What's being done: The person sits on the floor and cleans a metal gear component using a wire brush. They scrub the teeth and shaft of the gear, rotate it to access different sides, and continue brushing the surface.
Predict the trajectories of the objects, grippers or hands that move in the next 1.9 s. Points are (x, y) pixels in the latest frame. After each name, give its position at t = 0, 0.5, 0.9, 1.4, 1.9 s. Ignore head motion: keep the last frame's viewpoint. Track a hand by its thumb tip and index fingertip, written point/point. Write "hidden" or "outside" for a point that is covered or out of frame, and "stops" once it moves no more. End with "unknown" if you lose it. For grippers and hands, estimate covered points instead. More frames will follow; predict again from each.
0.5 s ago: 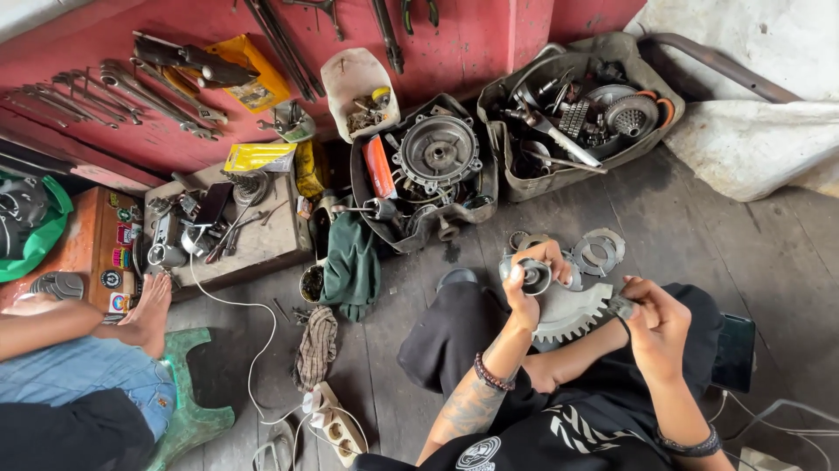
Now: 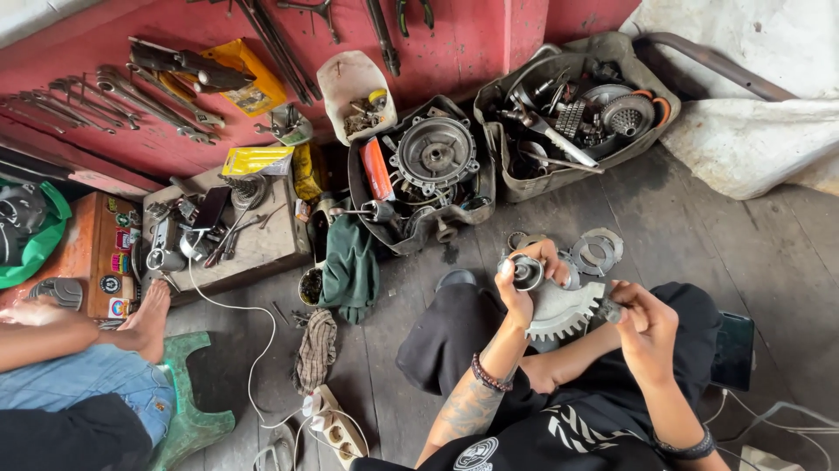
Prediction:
small wire brush: (611, 311) (632, 337) (606, 317) (608, 322) (570, 352)
left hand: (500, 261)/(547, 278) (517, 268)/(551, 280) (489, 262)/(537, 278) (492, 265)/(537, 276) (520, 292)/(541, 270)
right hand: (617, 306)/(613, 312) (631, 328)/(623, 323) (614, 319)/(604, 318) (611, 317)/(600, 326) (567, 323)/(561, 340)

